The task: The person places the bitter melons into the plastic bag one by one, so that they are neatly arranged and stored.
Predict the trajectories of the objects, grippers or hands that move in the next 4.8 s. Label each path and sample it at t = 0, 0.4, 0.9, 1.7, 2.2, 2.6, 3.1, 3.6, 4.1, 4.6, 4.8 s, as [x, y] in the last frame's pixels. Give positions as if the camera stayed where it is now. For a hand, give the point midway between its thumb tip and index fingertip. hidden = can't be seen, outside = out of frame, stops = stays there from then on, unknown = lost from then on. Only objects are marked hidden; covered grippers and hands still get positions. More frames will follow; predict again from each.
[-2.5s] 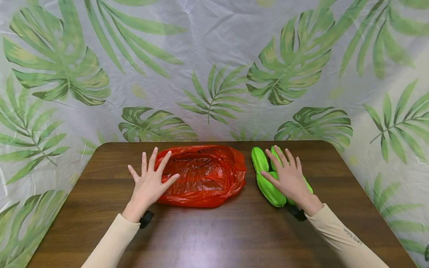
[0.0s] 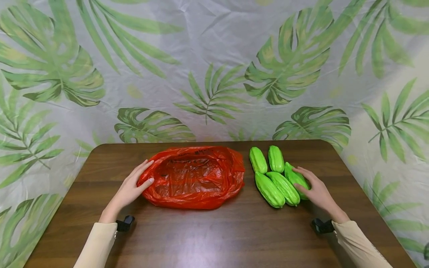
green bitter melon: [297, 181] [297, 181] [299, 177] [286, 170] [274, 167] [265, 165] [249, 166] [234, 166] [219, 167] [207, 170] [202, 170]
right hand: [294, 176] [295, 176] [298, 171] [286, 164] [274, 162] [265, 161] [249, 162] [234, 163] [219, 163] [206, 166] [201, 167]

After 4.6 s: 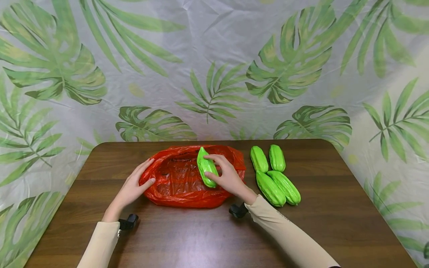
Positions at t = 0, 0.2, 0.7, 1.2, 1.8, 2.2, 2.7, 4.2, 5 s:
green bitter melon: [208, 168] [203, 169] [187, 173] [175, 176] [166, 182] stops
right hand: [207, 165] [202, 166] [186, 169] [175, 172] [168, 177] [169, 179] [180, 174] [231, 160] [250, 160]

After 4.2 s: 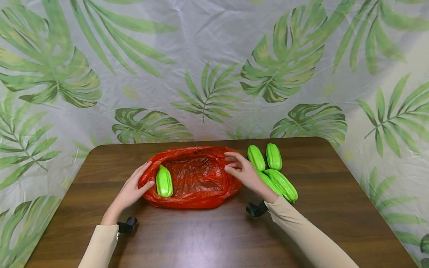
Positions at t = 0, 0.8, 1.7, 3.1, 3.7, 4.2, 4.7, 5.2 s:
green bitter melon: [283, 185] [283, 185] [283, 185] [281, 186] [282, 183] [278, 175] [269, 171] [256, 169]
right hand: [228, 160] [247, 159] [274, 162] [281, 177] [281, 172] [279, 166] [270, 162] [258, 159]

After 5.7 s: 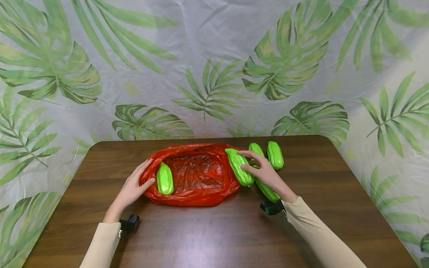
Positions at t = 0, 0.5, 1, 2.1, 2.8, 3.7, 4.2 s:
green bitter melon: [241, 167] [224, 169] [213, 170] [186, 175] [179, 176] stops
right hand: [242, 159] [226, 159] [214, 161] [188, 166] [181, 168] [188, 166] [204, 163]

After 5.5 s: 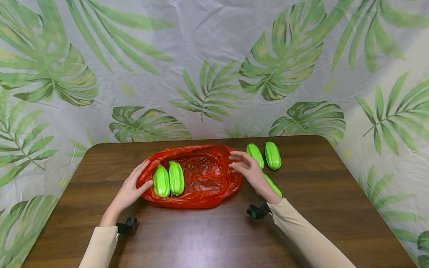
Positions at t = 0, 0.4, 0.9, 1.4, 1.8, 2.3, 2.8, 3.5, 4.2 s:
green bitter melon: [270, 185] [270, 185] [270, 185] [270, 185] [270, 185] [266, 186] [266, 187] [262, 177] [258, 170]
right hand: [234, 157] [244, 158] [254, 161] [265, 164] [266, 171] [265, 177] [264, 177] [262, 166] [259, 159]

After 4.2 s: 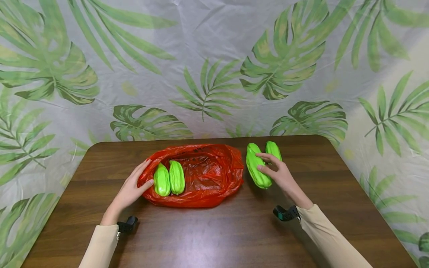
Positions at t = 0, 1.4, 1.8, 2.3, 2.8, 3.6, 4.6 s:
green bitter melon: [259, 170] [231, 165] [224, 166] [213, 168] [204, 170] [196, 174] [191, 176]
right hand: [260, 159] [231, 155] [225, 156] [214, 159] [205, 162] [196, 167] [200, 167]

